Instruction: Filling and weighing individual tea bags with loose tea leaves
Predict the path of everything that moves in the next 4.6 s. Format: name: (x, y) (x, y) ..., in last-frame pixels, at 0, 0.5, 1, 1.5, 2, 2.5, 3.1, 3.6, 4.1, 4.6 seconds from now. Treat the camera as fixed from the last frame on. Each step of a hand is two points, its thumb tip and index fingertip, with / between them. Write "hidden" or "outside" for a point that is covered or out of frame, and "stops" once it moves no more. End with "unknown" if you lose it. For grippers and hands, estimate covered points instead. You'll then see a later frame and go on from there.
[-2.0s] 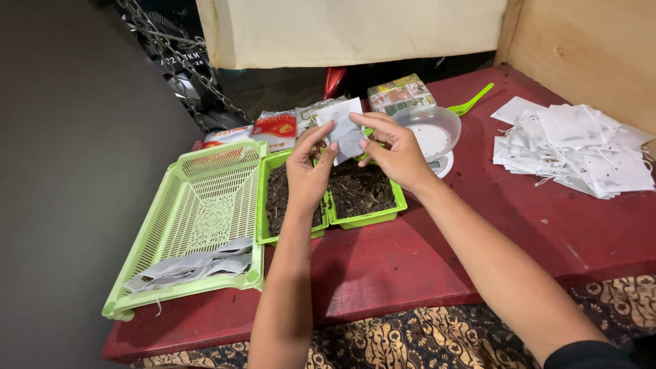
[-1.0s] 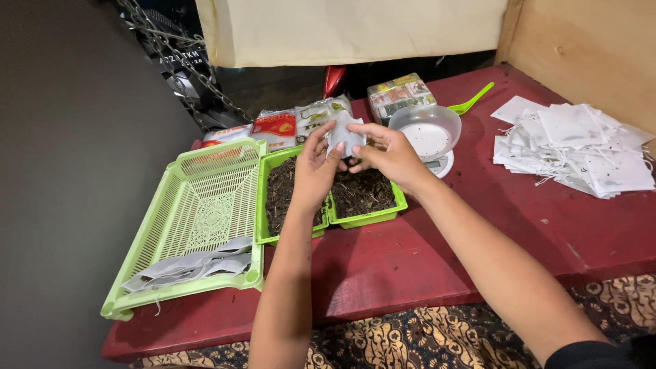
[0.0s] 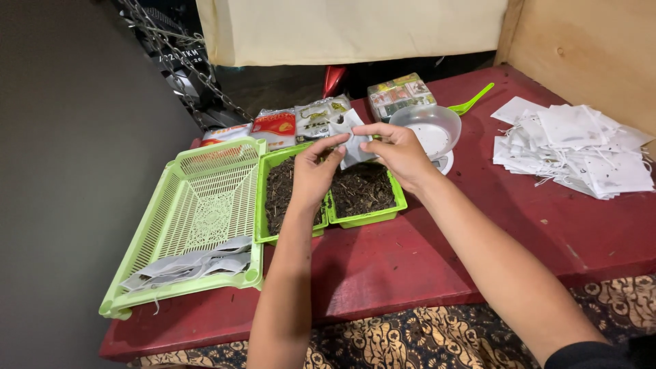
white tea bag: (354, 141) (346, 134) (346, 134) (343, 134) (344, 144) (350, 148) (347, 150) (346, 150) (352, 157) (351, 159)
left hand: (346, 145)/(347, 129) (342, 141)/(342, 124) (331, 139)/(333, 123) (327, 133)/(326, 130) (330, 133)/(329, 133) (348, 142)/(347, 139) (348, 140)/(346, 132) (342, 143)/(339, 139) (350, 149)/(343, 156) (346, 152)/(339, 146)
right hand: (358, 147)/(353, 127) (359, 140)/(351, 120) (368, 133)/(357, 120) (368, 127)/(357, 119) (354, 141)/(350, 125) (360, 138)/(371, 111) (354, 140)/(356, 141) (433, 158)/(435, 163) (453, 193)/(438, 182) (449, 189)/(439, 175)

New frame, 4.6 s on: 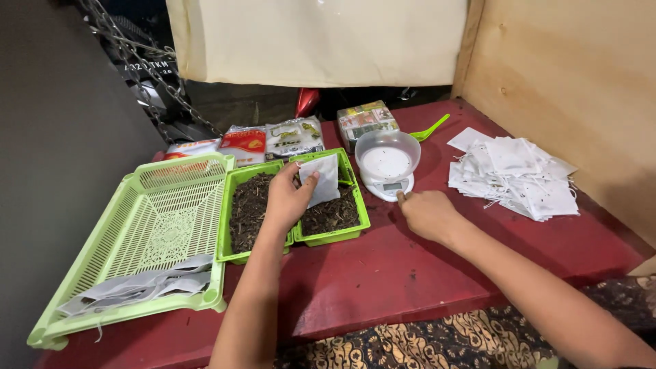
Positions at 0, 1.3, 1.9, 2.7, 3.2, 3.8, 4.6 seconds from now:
white tea bag: (320, 179) (325, 181) (392, 142) (399, 175) (399, 175) (401, 177) (211, 199)
left hand: (315, 173)/(308, 167) (323, 173)/(324, 169) (389, 145)/(394, 134) (495, 261)/(493, 240) (490, 263)/(492, 235) (431, 202)/(418, 189) (192, 202)/(207, 189)
right hand: (411, 210)/(403, 198) (407, 215)/(400, 209) (418, 210)/(409, 210) (394, 237)/(376, 232) (397, 247)/(375, 235) (395, 264)/(390, 242) (362, 231)/(374, 234)

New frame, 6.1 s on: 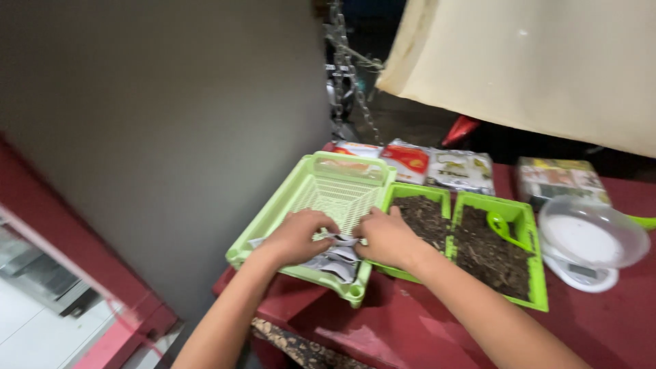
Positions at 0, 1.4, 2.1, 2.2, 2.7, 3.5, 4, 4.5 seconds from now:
white tea bag: hidden outside outside outside outside (580, 258) (527, 238) (523, 235)
left hand: (333, 242)/(335, 235) outside outside outside outside (538, 262)/(549, 256) (521, 225)/(519, 231) (507, 223)/(507, 227)
right hand: (355, 247)/(359, 244) outside outside outside outside (628, 248)/(627, 250) (557, 241)/(553, 240) (573, 232)/(567, 232)

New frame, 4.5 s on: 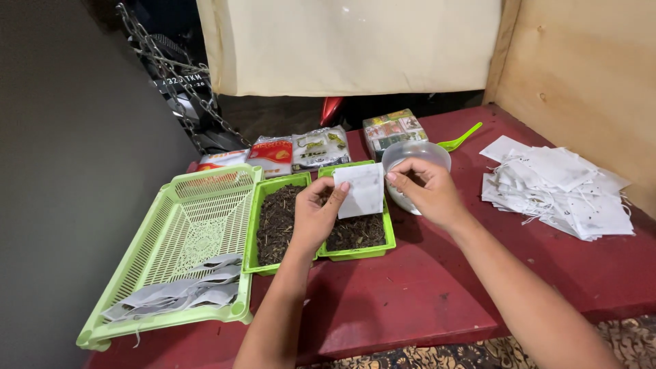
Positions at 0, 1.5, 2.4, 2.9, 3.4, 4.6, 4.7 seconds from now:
white tea bag: (359, 191) (159, 196) (247, 104) (390, 106) (422, 135) (360, 204) (360, 204)
left hand: (344, 184)/(346, 188) (174, 187)/(175, 177) (212, 99)/(220, 110) (370, 99)/(366, 105) (406, 137)/(400, 137) (354, 207)/(349, 205) (353, 206)/(348, 206)
right hand: (390, 174)/(387, 176) (368, 336)/(336, 321) outside/(324, 301) (366, 357)/(320, 288) (373, 357)/(319, 308) (385, 211)/(366, 198) (385, 210)/(366, 199)

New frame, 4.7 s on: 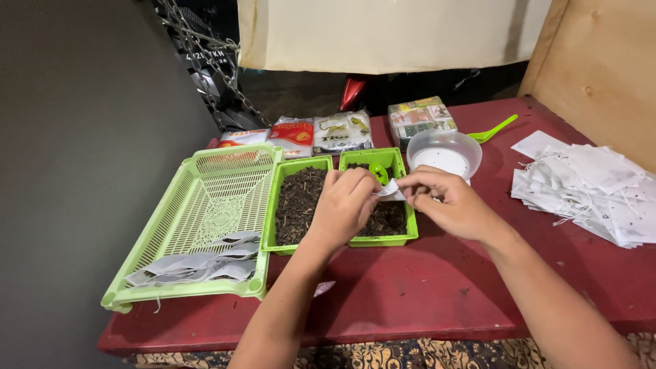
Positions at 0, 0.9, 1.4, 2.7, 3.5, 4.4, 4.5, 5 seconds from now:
white tea bag: (388, 191) (379, 199) (379, 198) (359, 189) (353, 186) (354, 189) stops
green plastic spoon: (378, 173) (378, 173) (378, 173) (383, 180) (384, 179) (388, 191) (388, 190) (400, 170)
left hand: (382, 192)/(376, 192) (375, 218)/(382, 178) (377, 212)/(384, 182) (362, 204)/(359, 178) (357, 201)/(352, 176) (357, 204)/(352, 180) stops
right hand: (414, 198)/(394, 186) (401, 224)/(373, 199) (401, 221)/(373, 200) (401, 183)/(400, 177) (397, 178)/(387, 172) (400, 176)/(394, 183) (401, 174)/(395, 181) (426, 152)/(418, 151)

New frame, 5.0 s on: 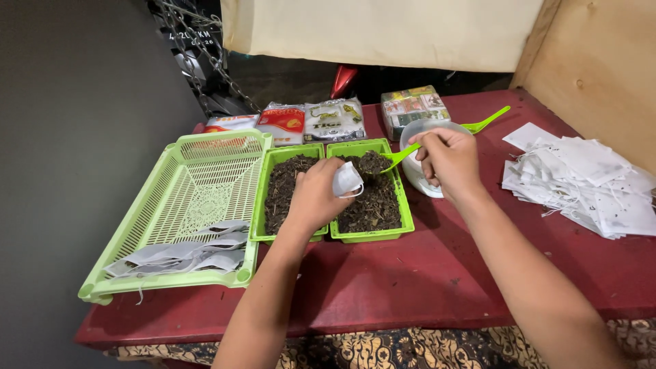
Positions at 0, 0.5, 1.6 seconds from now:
green plastic spoon: (395, 158) (371, 168) (376, 181)
left hand: (350, 196)/(345, 169) (359, 192)/(350, 168) (355, 183)/(336, 165)
right hand: (423, 140)/(414, 138) (383, 165)/(373, 157) (387, 165)/(383, 158)

